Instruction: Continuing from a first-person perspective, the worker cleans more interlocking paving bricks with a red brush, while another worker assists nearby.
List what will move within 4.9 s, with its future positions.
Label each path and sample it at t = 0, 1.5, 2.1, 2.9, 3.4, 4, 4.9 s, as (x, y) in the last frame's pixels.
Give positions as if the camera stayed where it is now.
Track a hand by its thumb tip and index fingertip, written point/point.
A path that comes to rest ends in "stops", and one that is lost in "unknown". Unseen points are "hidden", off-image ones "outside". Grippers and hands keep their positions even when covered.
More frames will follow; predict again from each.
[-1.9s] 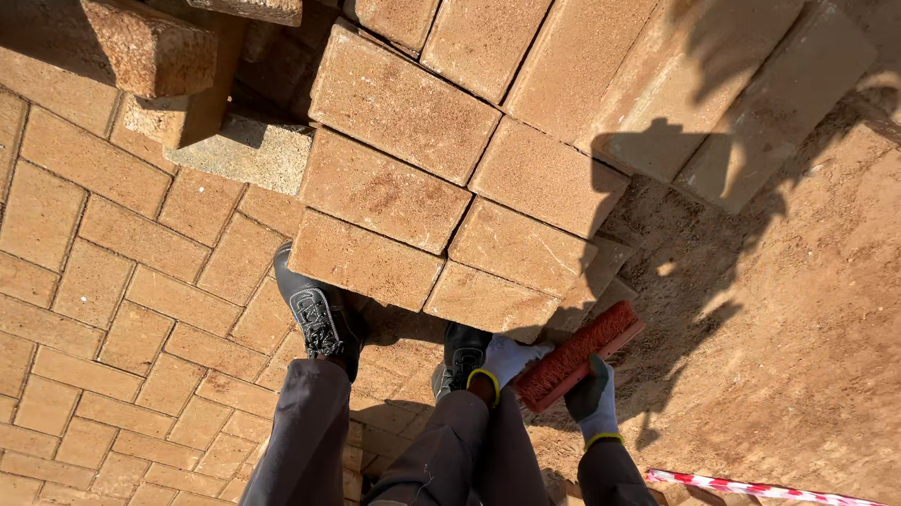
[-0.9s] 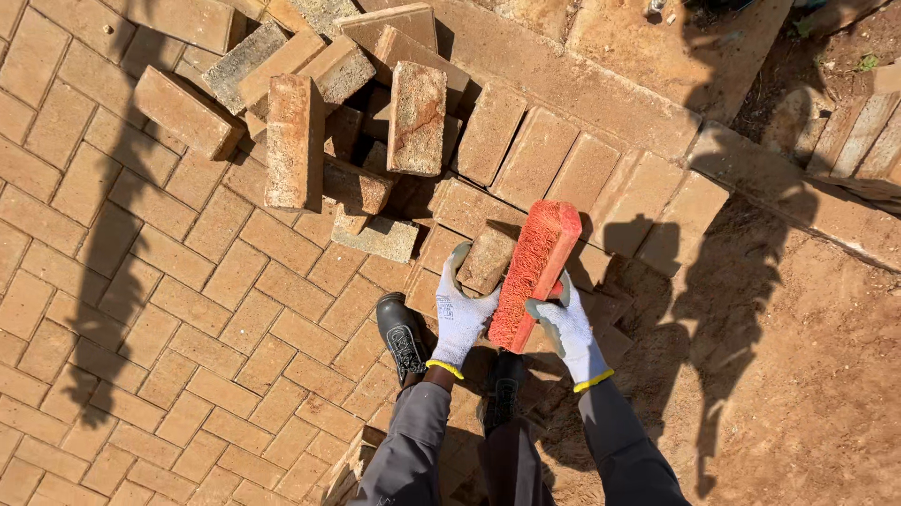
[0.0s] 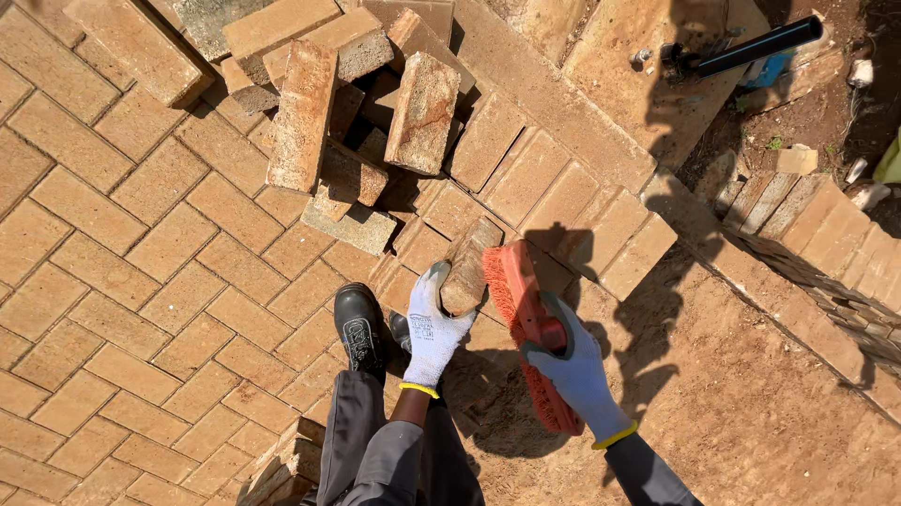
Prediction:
red scrubbing brush: (532, 335) (563, 289) (568, 319) (544, 315) (503, 304) (483, 323) (518, 270)
tan paving brick with reddish stains: (470, 266) (483, 272) (520, 262) (520, 235) (463, 249) (474, 240) (462, 249)
left hand: (472, 307)/(448, 266) (479, 298)/(460, 256) (526, 280)/(510, 238) (520, 262)/(501, 225) (480, 250)/(446, 222) (434, 242)/(436, 258) (422, 250)/(423, 271)
right hand: (525, 337)/(546, 287) (537, 275)/(570, 249) (546, 319)/(595, 278) (538, 287)/(577, 262) (488, 301)/(522, 272) (471, 331)/(508, 287) (500, 293)/(529, 256)

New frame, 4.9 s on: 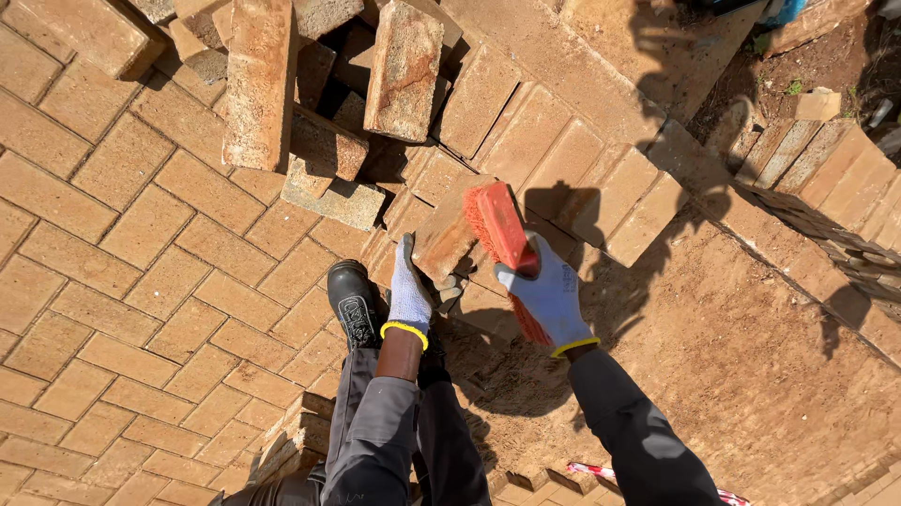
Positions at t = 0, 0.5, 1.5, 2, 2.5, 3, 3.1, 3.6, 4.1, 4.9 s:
red scrubbing brush: (510, 253) (513, 356) (558, 276) (538, 401) (549, 378) (518, 417) (513, 420) (501, 405) (528, 350) (552, 254)
tan paving brick with reddish stains: (452, 229) (406, 246) (484, 257) (400, 149) (338, 85) stops
tan paving brick with grey underside: (418, 287) (418, 287) (418, 287) (418, 287) (418, 287) (420, 288) (420, 291) (427, 296) (473, 240) (474, 257)
left hand: (408, 235)/(412, 255) (483, 225)/(458, 183) (489, 278)/(467, 232) (361, 190)/(352, 183) (367, 190)/(376, 168) (391, 254)/(369, 257) (385, 251)/(374, 257) (437, 288)/(406, 278) (473, 291)/(440, 256) (472, 286)/(447, 242)
right hand: (492, 278)/(521, 236) (501, 343)/(526, 326) (535, 269)/(568, 253) (531, 385)/(546, 370) (552, 374)/(553, 364) (526, 410)/(521, 398) (524, 409)/(520, 396) (515, 398)/(508, 382) (516, 371)/(526, 339) (530, 256)/(565, 243)

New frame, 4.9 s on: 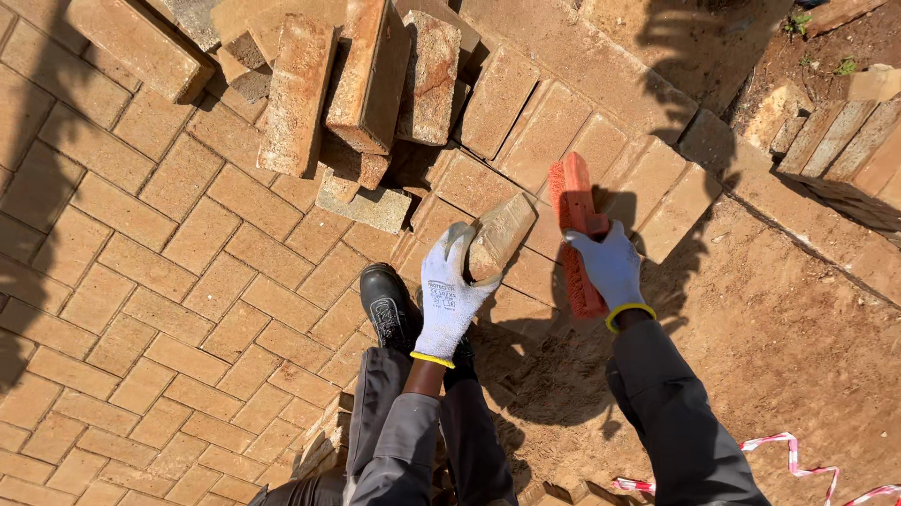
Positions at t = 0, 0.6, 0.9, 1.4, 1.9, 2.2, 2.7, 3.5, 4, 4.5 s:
red scrubbing brush: (579, 235) (560, 305) (601, 242) (592, 237) (559, 212) (555, 238) (559, 247) (521, 230) (562, 206) (569, 299)
tan paving brick with grey underside: (500, 238) (547, 207) (541, 210) (532, 201) (508, 187) (484, 184) (484, 181) (486, 203) (483, 201) (501, 211)
left hand: (497, 266)/(472, 222) (556, 238)/(534, 197) (539, 222)/(520, 184) (546, 233)/(522, 183) (534, 210)/(480, 176) (473, 200)/(471, 222) (469, 223)/(440, 173) (473, 250)/(447, 210) (469, 247)/(440, 199) (501, 228)/(483, 181)
right hand: (555, 236)/(593, 224) (560, 324)/(602, 289) (579, 262)/(633, 233) (583, 267)/(623, 238) (570, 213)/(579, 212) (548, 246)/(568, 232) (550, 256)/(573, 244) (518, 259)/(550, 233) (548, 217)/(574, 199) (552, 307)/(577, 293)

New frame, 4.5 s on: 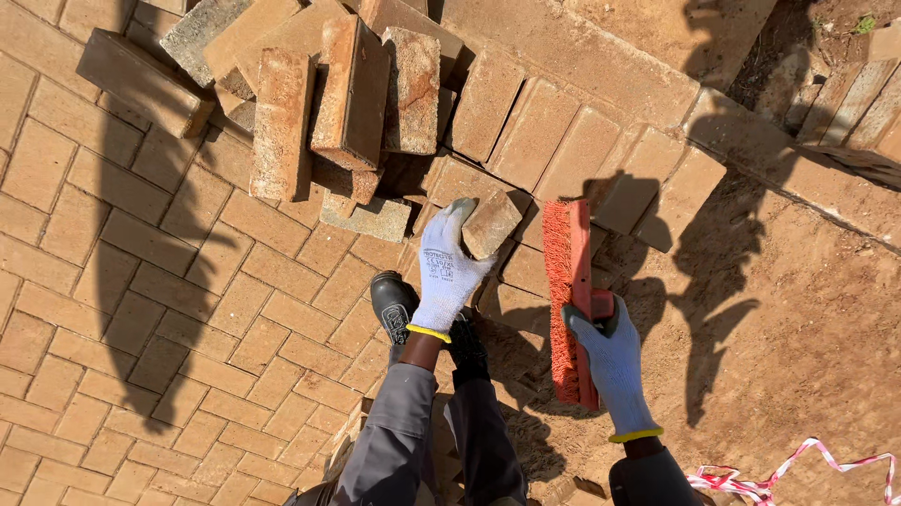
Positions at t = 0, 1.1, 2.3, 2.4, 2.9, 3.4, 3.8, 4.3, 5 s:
red scrubbing brush: (572, 302) (571, 339) (577, 341) (578, 339) (572, 333) (577, 336) (581, 330) (593, 339) (589, 344)
tan paving brick with reddish stains: (351, 93) (351, 93) (351, 93) (351, 93) (353, 93) (214, 142) (259, 211) stops
tan paving brick with grey underside: (494, 222) (382, 220) (61, 147) stops
speckled orange paving brick: (283, 125) (283, 125) (221, 125) (207, 117) (156, 221) stops
left hand: (498, 238)/(475, 195) (353, 231)/(338, 223) (152, 139)/(168, 142) (131, 131)/(150, 133) (355, 122)/(302, 87) (184, 180)/(182, 171) (401, 258)/(394, 266) (406, 255)/(405, 274) (452, 284)/(429, 279)
right hand: (553, 312)/(581, 295) (558, 337)/(580, 326) (604, 352)/(606, 328) (606, 349)/(607, 326) (596, 338)/(596, 319) (603, 347)/(605, 324) (609, 342)/(608, 322) (625, 344)/(620, 323) (611, 350)/(609, 327)

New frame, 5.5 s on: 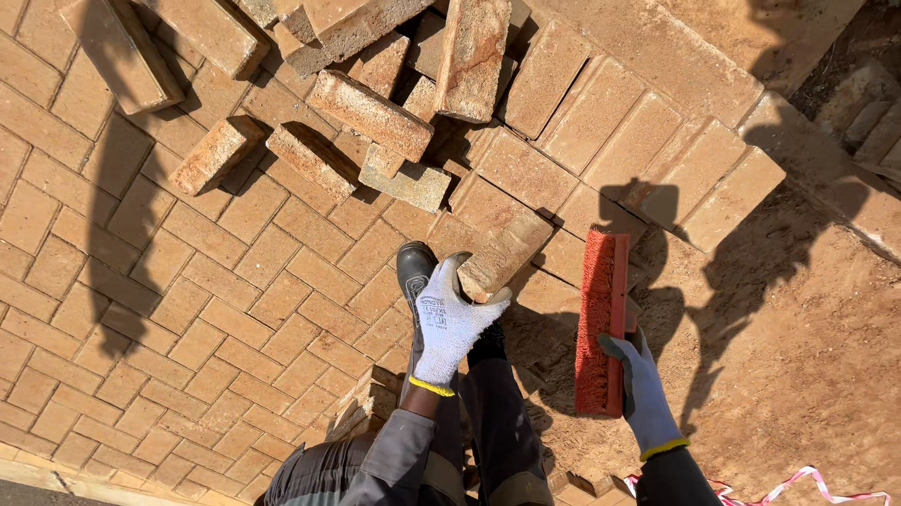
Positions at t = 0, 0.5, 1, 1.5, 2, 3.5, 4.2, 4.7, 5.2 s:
red scrubbing brush: (602, 322) (604, 198) (569, 230) (545, 266) (607, 216) (591, 180) (580, 168) (521, 223) (506, 245)
tan paving brick with grey-green underside: (504, 252) (527, 228) (515, 215) (506, 229) (549, 191) (540, 184) (491, 190) (487, 214) (488, 212)
left hand: (510, 291)/(473, 256) (526, 260)/(494, 224) (526, 259)/(493, 220) (520, 254)/(488, 213) (561, 223)/(523, 184) (587, 212)/(552, 170) (447, 188)/(446, 202) (468, 211)/(454, 214) (444, 213)/(443, 225)
right hand: (583, 327)/(615, 310) (576, 227)/(618, 199) (556, 268)/(598, 238) (542, 291)/(592, 261) (588, 239)/(620, 216) (592, 199)/(611, 182) (552, 197)/(601, 176) (514, 263)/(549, 223) (527, 275)/(561, 229)

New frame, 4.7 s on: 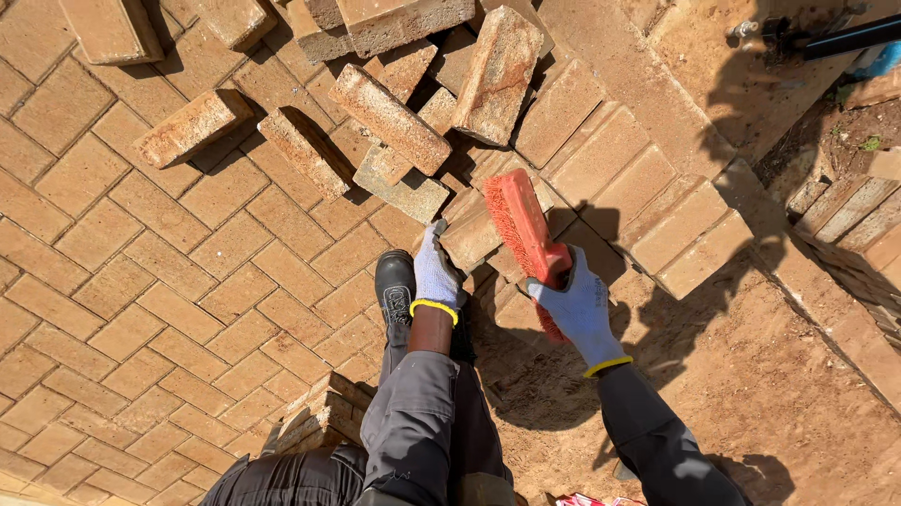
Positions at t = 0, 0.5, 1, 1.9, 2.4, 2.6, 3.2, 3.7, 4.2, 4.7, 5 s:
red scrubbing brush: (529, 246) (514, 267) (598, 231) (593, 292) (566, 309) (645, 241) (598, 370) (598, 375) (617, 380) stops
tan paving brick with grey-green underside: (486, 228) (486, 224) (487, 225) (517, 228) (541, 216) (542, 234) (459, 137) (418, 102) stops
left hand: (473, 224)/(452, 223) (446, 221)/(440, 232) (433, 218)/(437, 227) (527, 260)/(498, 205) (549, 262)/(525, 207) (550, 265)/(529, 210) (433, 156)/(407, 159) (414, 231)/(407, 233) (437, 227)/(420, 240) (433, 225)/(411, 231) (457, 257)/(428, 259)
right hand: (518, 286)/(555, 250) (533, 301)/(569, 259) (589, 252)/(612, 239) (579, 311)/(607, 293) (572, 321)/(620, 297) (615, 268)/(663, 254) (591, 385)/(621, 357) (615, 393)/(614, 379) (640, 402)/(642, 376) (645, 396)/(641, 372) (636, 390)/(636, 367)

